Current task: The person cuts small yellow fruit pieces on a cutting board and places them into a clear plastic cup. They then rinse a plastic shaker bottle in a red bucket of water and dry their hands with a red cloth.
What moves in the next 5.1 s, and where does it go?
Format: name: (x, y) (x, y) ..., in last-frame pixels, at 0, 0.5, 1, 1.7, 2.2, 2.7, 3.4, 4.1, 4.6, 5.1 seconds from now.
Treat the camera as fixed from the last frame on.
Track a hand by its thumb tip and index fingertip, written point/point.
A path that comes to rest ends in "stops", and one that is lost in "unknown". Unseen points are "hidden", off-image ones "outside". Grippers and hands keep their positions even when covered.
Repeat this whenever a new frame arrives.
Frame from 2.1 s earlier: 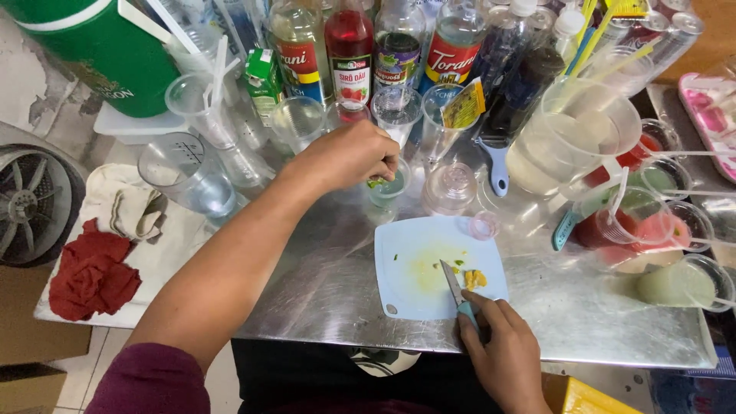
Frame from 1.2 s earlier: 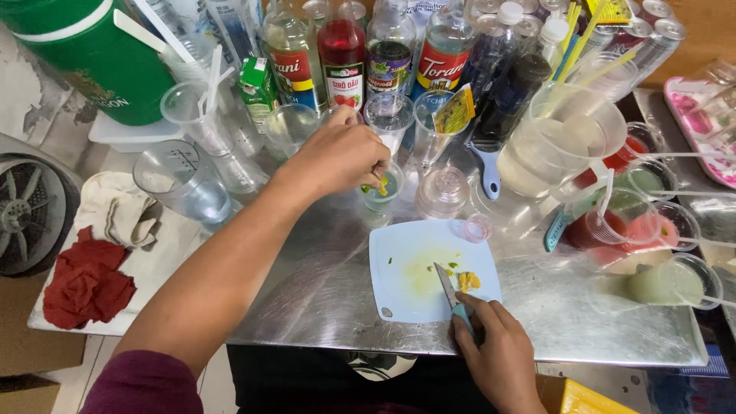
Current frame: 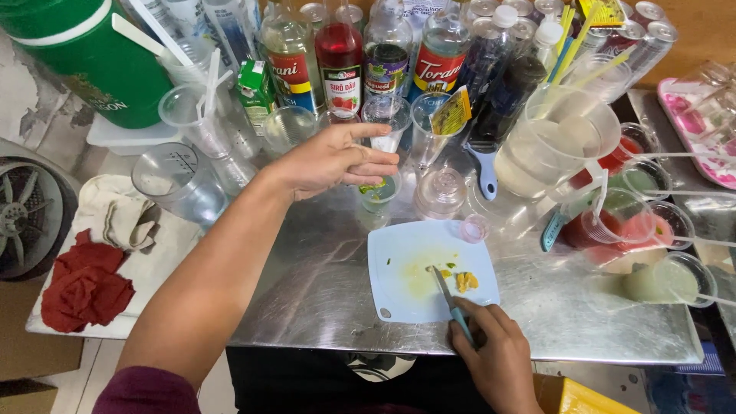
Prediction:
small knife with teal handle: (452, 306) (498, 306) (487, 311) (476, 308) (477, 306) (487, 338) (462, 313) (461, 310) stops
bunch of yellow fruit pieces: (466, 281) (466, 281) (469, 281) (472, 281) (471, 281) (471, 287) (451, 282) (432, 245) (381, 186) (376, 186)
left hand: (372, 155)/(389, 130) (447, 256)/(466, 235) (468, 287)/(468, 286) (467, 282)/(462, 286) (468, 284)/(463, 288) (464, 281)/(462, 286) (450, 292)/(463, 276) (437, 248)/(441, 246) (378, 191)/(379, 181) (387, 182)/(402, 169)
right hand: (453, 328)/(456, 299) (500, 328)/(502, 302) (488, 328)/(492, 306) (477, 324)/(477, 306) (477, 322)/(476, 300) (491, 362)/(490, 326) (460, 330)/(468, 302) (467, 330)/(463, 302) (468, 331)/(465, 302) (471, 325)/(470, 298)

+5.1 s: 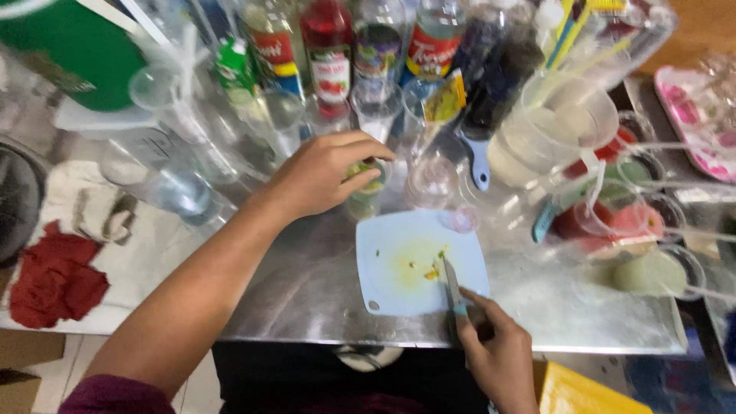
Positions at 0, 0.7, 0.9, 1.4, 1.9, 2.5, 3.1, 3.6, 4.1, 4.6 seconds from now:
small knife with teal handle: (457, 299) (479, 281) (447, 293) (427, 241) (434, 265) (439, 236) (445, 263) (442, 316) (454, 327) (440, 335)
light blue cutting board: (421, 262) (421, 262) (421, 262) (421, 262) (421, 262) (421, 262) (421, 262) (421, 262) (424, 264) (423, 283)
left hand: (377, 172)/(393, 158) (383, 251)/(392, 244) (376, 233)/(395, 230) (352, 228)/(377, 226) (356, 233)/(378, 228) (362, 239)/(380, 229) (365, 246)/(383, 233) (392, 277)/(405, 258) (388, 282)/(409, 255) (389, 303)/(421, 275)
right hand: (462, 318)/(462, 290) (490, 298)/(487, 276) (454, 314)/(451, 289) (430, 242)/(408, 239) (463, 257)/(438, 257) (451, 242)/(442, 232) (462, 270)/(446, 258) (441, 334)/(452, 311) (451, 343)/(463, 322) (438, 350)/(447, 326)

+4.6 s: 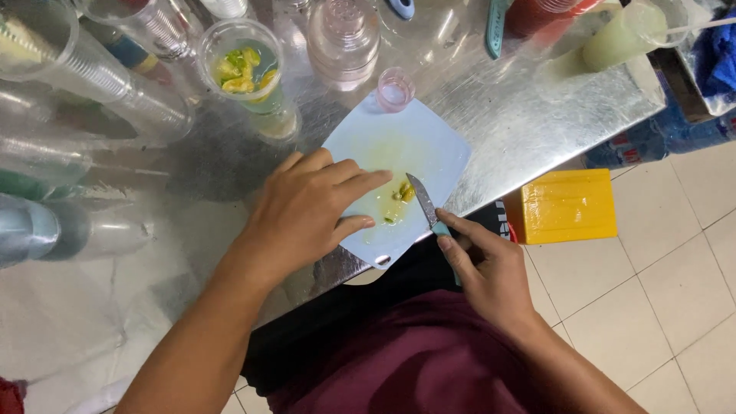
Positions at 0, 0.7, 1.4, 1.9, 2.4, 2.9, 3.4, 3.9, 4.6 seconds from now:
small knife with teal handle: (436, 224) (420, 227) (314, 82) (339, 121) (445, 210) (417, 236) (436, 186) (289, 90) (475, 200)
small yellow fruit scraps: (404, 192) (390, 197) (279, 44) hidden hidden hidden hidden hidden hidden
left hand: (366, 222)/(388, 173) (402, 209)/(396, 161) (365, 202)/(366, 176) (363, 203)/(367, 176) (379, 210)/(373, 188) (387, 206)/(376, 199) (367, 209)/(353, 180) (382, 247)/(369, 210) (375, 211)/(380, 194)
right hand: (441, 241)/(439, 211) (429, 246)/(422, 219) (347, 111)/(325, 70) (345, 117)/(312, 91) (465, 226)/(464, 212) (433, 251)/(429, 235) (459, 195)/(449, 185) (334, 112)/(317, 104) (495, 217)/(492, 188)

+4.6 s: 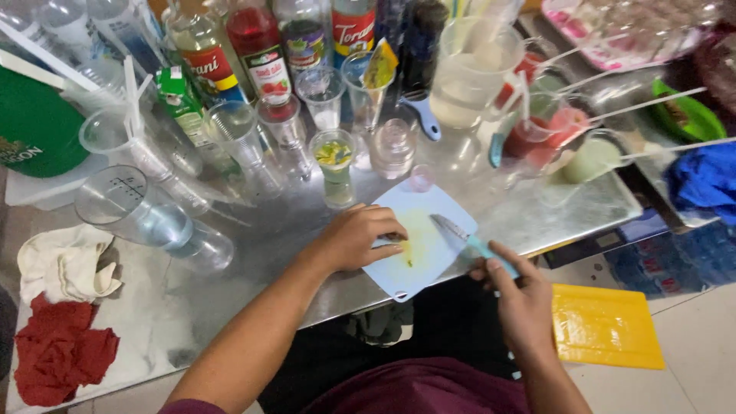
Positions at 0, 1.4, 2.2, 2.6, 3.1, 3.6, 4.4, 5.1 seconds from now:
small knife with teal handle: (470, 240) (452, 222) stops
clear plastic shaker body: (132, 208) (132, 208) (132, 208) (132, 208) (132, 208) (205, 219) (261, 244) (268, 250)
clear domed shaker strainer lid: (393, 147) (393, 147) (412, 127) (445, 159) (390, 184) (233, 173) (245, 223) (250, 240)
small pinkish clear shaker cap: (422, 177) (429, 115) hidden hidden hidden hidden hidden hidden
left hand: (401, 249)/(406, 239) (354, 257)/(348, 245) (347, 263)/(345, 253) (385, 261)/(373, 239) (284, 240)/(188, 228) (249, 241)/(186, 209) (297, 267)/(215, 209) (300, 268)/(220, 213)
right hand: (489, 261)/(488, 244) (424, 116)/(442, 105) (403, 143)/(422, 90) (482, 126)/(435, 156) (414, 163)/(391, 186) (229, 167)/(244, 120) (228, 238)/(206, 195) (233, 258)/(221, 210)

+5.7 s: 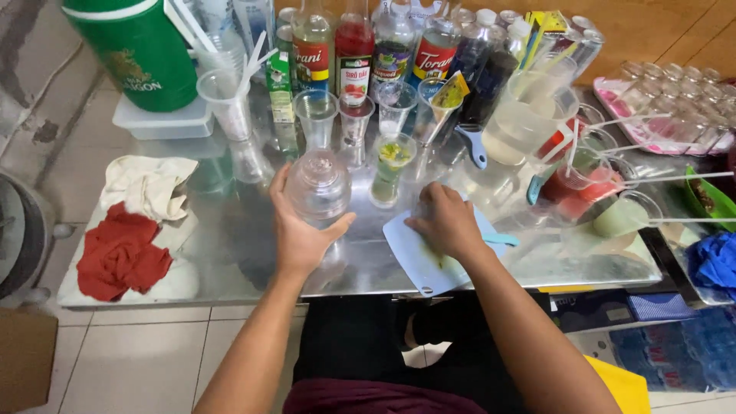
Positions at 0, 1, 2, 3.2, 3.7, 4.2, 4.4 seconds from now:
clear plastic cup with green drink: (393, 158) (393, 158) (393, 158) (510, 189) (592, 226) (581, 211) (581, 211)
clear plastic shaker body: (319, 209) (321, 207) (320, 213) (312, 206) (298, 220) (333, 221) (394, 230)
clear domed shaker strainer lid: (317, 182) (319, 180) (317, 185) (291, 181) (278, 198) (311, 201) (365, 205)
white wrapped drinking straw: hidden (248, 75) (422, 125) (539, 142) (640, 193) (622, 179) (622, 179)
bunch of yellow fruit pieces: (393, 152) (393, 152) (393, 152) (510, 185) (595, 220) (592, 206) (592, 206)
left hand: (351, 219)/(285, 165) (291, 205)/(281, 179) (346, 224)/(291, 186) (329, 219)/(297, 174) (318, 227)/(286, 220) (351, 222)/(328, 174) (435, 245)/(416, 182)
right hand: (413, 226)/(424, 203) (253, 88)/(240, 59) (434, 111)/(431, 87) (497, 197)/(524, 169) (578, 220)/(617, 210) (586, 222)/(634, 221) (591, 237)/(627, 232)

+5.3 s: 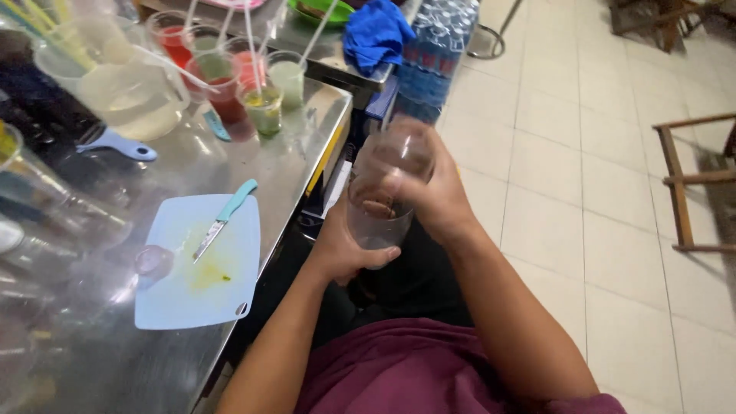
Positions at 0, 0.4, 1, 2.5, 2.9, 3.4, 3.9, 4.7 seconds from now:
clear plastic shaker body: (377, 214) (376, 213) (409, 213) (386, 244) (381, 239) (384, 229) (378, 238) (379, 235)
clear domed shaker strainer lid: (397, 155) (421, 154) (454, 195) (419, 228) (407, 235) (401, 236) (394, 237) (384, 259)
left hand: (397, 253)/(374, 180) (391, 241)/(363, 183) (418, 233)/(404, 193) (408, 234)/(386, 246) (400, 228)/(377, 233) (398, 227)/(379, 225) (394, 233)/(374, 232) (391, 238)/(378, 232)
right hand: (379, 183)/(392, 126) (445, 141)/(444, 129) (455, 187)/(454, 186) (413, 222)/(421, 233) (397, 233)/(413, 235) (380, 272)/(381, 272) (389, 243)/(399, 235) (381, 260)/(383, 258)

